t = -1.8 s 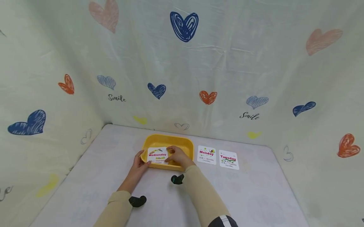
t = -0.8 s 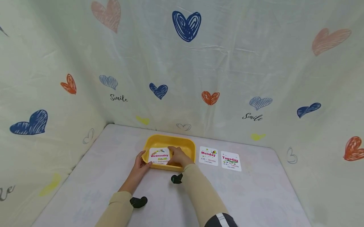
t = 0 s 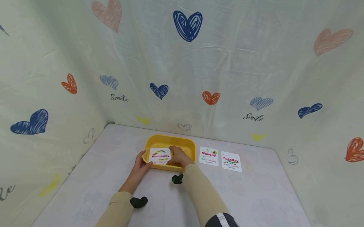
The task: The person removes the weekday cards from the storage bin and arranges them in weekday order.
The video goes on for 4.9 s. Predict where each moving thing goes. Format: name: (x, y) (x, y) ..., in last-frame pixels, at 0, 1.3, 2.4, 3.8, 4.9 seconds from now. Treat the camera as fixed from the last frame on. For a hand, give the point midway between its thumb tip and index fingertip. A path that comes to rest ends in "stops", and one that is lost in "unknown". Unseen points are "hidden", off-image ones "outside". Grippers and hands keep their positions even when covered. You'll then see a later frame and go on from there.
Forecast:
Wednesday card: (160, 156) (163, 156) (174, 151) (209, 160) (231, 167)
right hand: (165, 157) (170, 152) (182, 144) (217, 158) (240, 166)

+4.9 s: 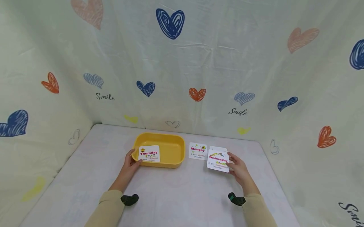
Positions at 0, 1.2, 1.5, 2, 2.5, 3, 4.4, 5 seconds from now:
Wednesday card: (218, 161) (231, 156) (233, 155) (239, 155) (242, 157) stops
right hand: (227, 159) (237, 159) (241, 158) (248, 161) (250, 163) (249, 163) (249, 166) (249, 166)

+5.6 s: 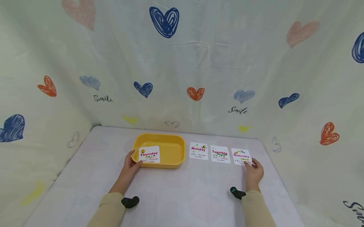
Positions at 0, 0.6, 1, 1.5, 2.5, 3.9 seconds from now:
right hand: (250, 162) (232, 156) (213, 155) (192, 157) (158, 157) (153, 155)

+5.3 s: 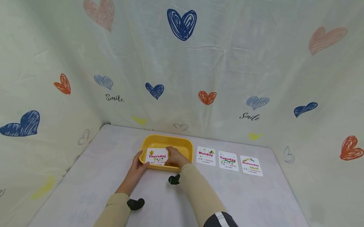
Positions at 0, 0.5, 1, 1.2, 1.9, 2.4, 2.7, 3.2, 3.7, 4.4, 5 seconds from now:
Thursday card: (157, 157) (157, 157) (157, 157) (157, 156) (157, 155) (161, 152) (166, 152) (173, 154) (184, 161) (200, 174) (207, 180)
right hand: (162, 157) (163, 158) (164, 156) (164, 155) (163, 153) (168, 148) (174, 149) (181, 152) (192, 160) (207, 175) (214, 182)

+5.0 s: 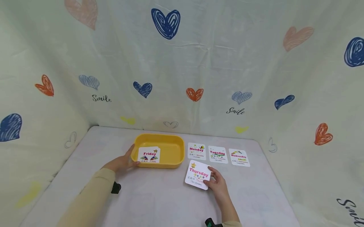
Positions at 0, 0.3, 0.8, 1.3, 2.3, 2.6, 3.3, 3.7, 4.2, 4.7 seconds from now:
right hand: (205, 176) (206, 175) (204, 173) (203, 174) (203, 174) (203, 175) (204, 175) (204, 175) (204, 175) (194, 167)

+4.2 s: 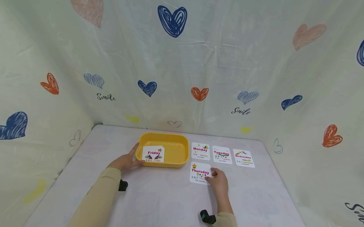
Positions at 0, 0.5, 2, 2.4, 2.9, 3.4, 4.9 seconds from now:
right hand: (208, 176) (199, 168) (156, 148) (155, 151) (158, 152) (158, 153) (163, 151)

